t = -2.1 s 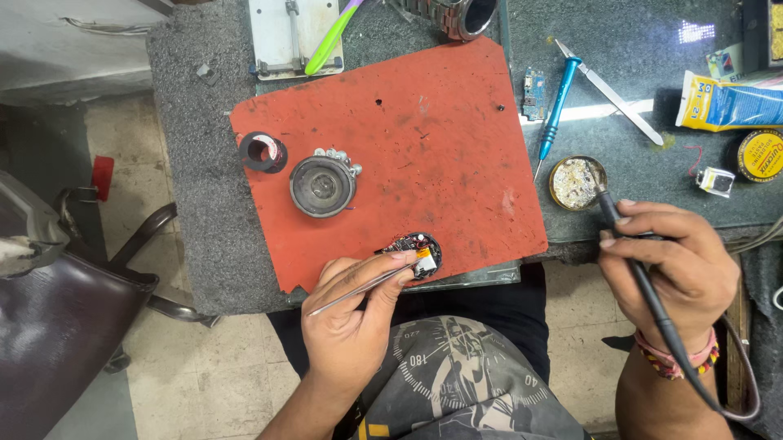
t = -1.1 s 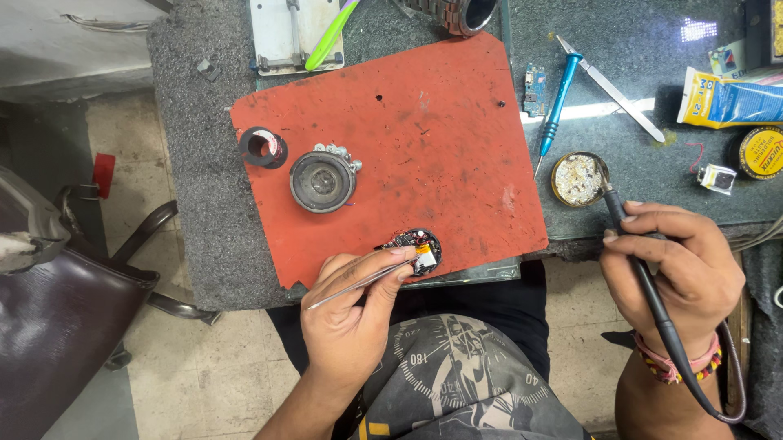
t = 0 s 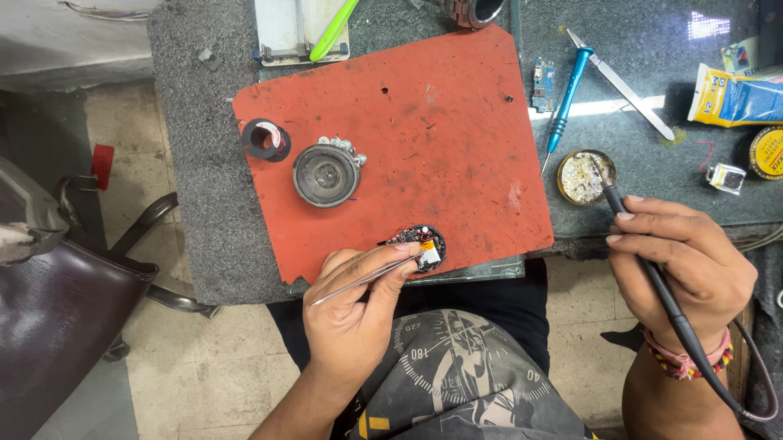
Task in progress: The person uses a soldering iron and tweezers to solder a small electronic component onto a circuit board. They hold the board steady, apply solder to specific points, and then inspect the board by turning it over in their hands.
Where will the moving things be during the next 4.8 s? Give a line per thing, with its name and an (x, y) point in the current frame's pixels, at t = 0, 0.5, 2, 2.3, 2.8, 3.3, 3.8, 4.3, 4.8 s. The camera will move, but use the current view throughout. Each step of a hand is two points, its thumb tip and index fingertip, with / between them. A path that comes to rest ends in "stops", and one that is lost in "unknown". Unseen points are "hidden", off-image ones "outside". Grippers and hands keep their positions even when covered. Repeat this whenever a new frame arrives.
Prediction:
black soldering iron: (648, 266) (667, 268) (567, 318) (555, 328) (555, 331) (568, 327) (563, 322) (518, 300) (518, 299)
metal tweezers: (367, 279) (372, 286) (400, 308) (410, 325) (418, 348) (399, 337) (394, 327) stops
left hand: (413, 266)/(410, 246) (416, 270)/(412, 248) (437, 280)/(425, 252) (436, 285)/(432, 261) (436, 294)/(433, 276) (437, 298)/(428, 270) (438, 289)/(426, 268) (440, 294)/(425, 269) (441, 300)/(430, 268)
right hand: (611, 238)/(623, 233) (658, 267)/(665, 257) (509, 290)/(539, 290) (501, 305)/(527, 308) (500, 306)/(530, 314) (515, 305)/(543, 309) (522, 304)/(543, 297) (462, 272)/(471, 258) (465, 272)/(473, 260)

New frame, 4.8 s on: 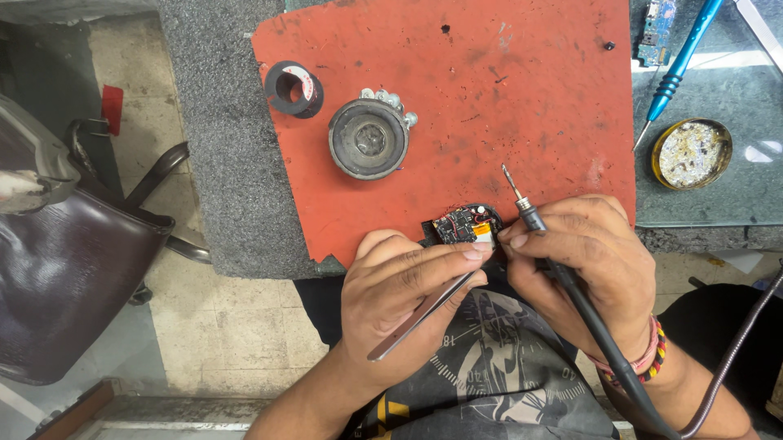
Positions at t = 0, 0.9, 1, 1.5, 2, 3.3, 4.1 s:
black soldering iron: (573, 290) (572, 290) (572, 290) (593, 291) (650, 317) (593, 328) (593, 329)
metal tweezers: (428, 309) (423, 304) (423, 304) (425, 302) (449, 335) (459, 343) (460, 344)
right hand: (509, 252)/(525, 243) (506, 251)/(524, 242) (505, 251)/(523, 242) (531, 250)/(544, 240) (633, 321)/(616, 275) (537, 292)/(567, 292) (535, 294)/(565, 296)

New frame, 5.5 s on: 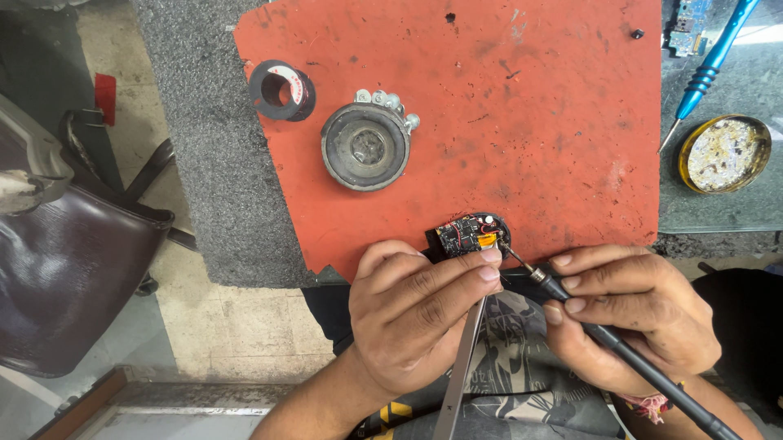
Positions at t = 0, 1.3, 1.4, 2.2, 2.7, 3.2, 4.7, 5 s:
black soldering iron: (608, 337) (600, 341) (600, 341) (615, 343) (634, 336) (596, 341) (565, 321) (565, 319)
metal tweezers: (464, 354) (468, 355) (467, 356) (468, 355) (456, 350) (450, 340) (412, 324) (355, 288)
left hand: (491, 287)/(491, 272) (491, 289)/(494, 270) (489, 292)/(493, 270) (484, 290)/(490, 268) (485, 284)/(488, 268) (482, 285)/(484, 261) (472, 281)/(458, 256) (428, 282)/(414, 252)
right hand: (548, 296)/(582, 302) (539, 295)/(578, 304) (539, 296)/(578, 303) (559, 310)/(597, 313) (577, 303)/(614, 303) (541, 319)/(549, 296) (502, 273)/(522, 267) (504, 267)/(522, 265)

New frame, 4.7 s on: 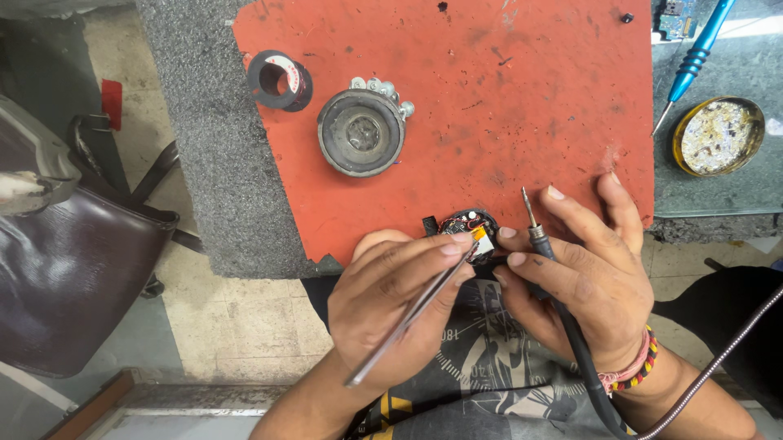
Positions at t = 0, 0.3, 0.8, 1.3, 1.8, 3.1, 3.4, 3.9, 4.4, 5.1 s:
black soldering iron: (565, 310) (565, 309) (570, 306) (586, 303) (595, 297) (592, 287) (637, 285) (638, 288) (638, 291) (633, 293)
metal tweezers: (412, 313) (355, 279) (379, 258) (480, 250) (469, 246) (413, 278) (400, 324) (435, 326) (438, 320) (415, 281)
left hand: (471, 271)/(456, 244) (427, 272)/(413, 243) (411, 285)/(398, 270) (435, 263)/(448, 233) (445, 259)/(426, 249) (440, 287)/(454, 266) (468, 306)/(462, 271) (489, 304)/(489, 271) (492, 297)/(492, 267) (478, 267)/(458, 235)
right hand: (502, 265)/(521, 258) (504, 259)/(521, 255) (505, 252)/(524, 250) (516, 253)/(541, 249) (521, 246)/(548, 240) (518, 241)/(540, 230) (555, 237)/(590, 229) (562, 239)/(597, 235) (563, 240)/(594, 236) (559, 237)/(583, 234)

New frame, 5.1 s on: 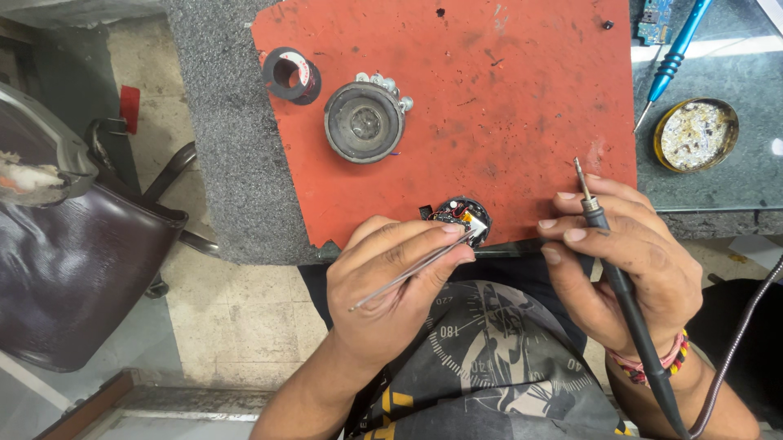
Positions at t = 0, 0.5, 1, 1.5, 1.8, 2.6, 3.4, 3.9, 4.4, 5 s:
black soldering iron: (621, 287) (619, 270) (634, 268) (617, 277) (573, 296) (579, 283) (600, 267) (616, 254) (622, 252) (626, 255)
metal tweezers: (412, 271) (407, 277) (403, 288) (412, 271) (413, 270) (406, 244) (401, 251) (390, 259) (354, 280) (379, 299)
left hand: (474, 260)/(455, 228) (474, 268)/(456, 227) (473, 278)/(456, 233) (474, 260)/(458, 224) (476, 259)/(460, 222) (465, 239)/(451, 219) (462, 253)/(458, 236) (460, 263)/(447, 226) (407, 273)/(389, 237) (423, 291)/(404, 258)
right hand: (552, 234)/(574, 231) (542, 227)/(569, 218) (559, 224)/(586, 217) (545, 229)/(570, 227) (520, 251)/(521, 251) (528, 239)/(532, 235) (534, 229)/(554, 219) (540, 219)/(561, 206) (553, 213)/(573, 204) (552, 211)/(575, 206)

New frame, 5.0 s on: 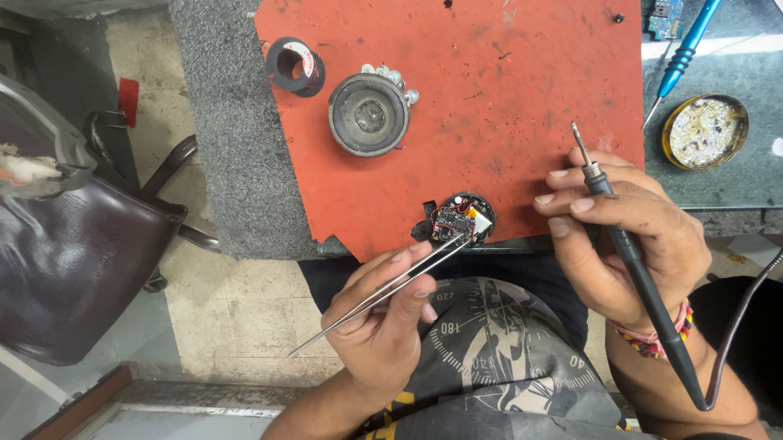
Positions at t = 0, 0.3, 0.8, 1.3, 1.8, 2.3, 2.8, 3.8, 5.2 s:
black soldering iron: (630, 253) (627, 247) (623, 244) (625, 254) (600, 261) (590, 278) (577, 281) (681, 263) (569, 307)
metal tweezers: (380, 295) (404, 279) (415, 265) (416, 285) (416, 276) (408, 256) (396, 252) (384, 247) (378, 247)
left hand: (425, 287)/(406, 254) (442, 277)/(425, 245) (447, 265)/(439, 238) (463, 267)/(449, 241) (466, 253)/(452, 226) (460, 238)/(452, 217) (457, 242)/(445, 221) (442, 242)/(434, 221) (437, 245)/(429, 220)
right hand: (556, 208)/(580, 203) (561, 195)/(584, 192) (561, 195)/(580, 191) (549, 213)/(574, 198) (528, 226)/(545, 219) (529, 234)/(539, 233) (528, 240)/(514, 229) (629, 238)/(633, 218) (502, 281)/(517, 260)

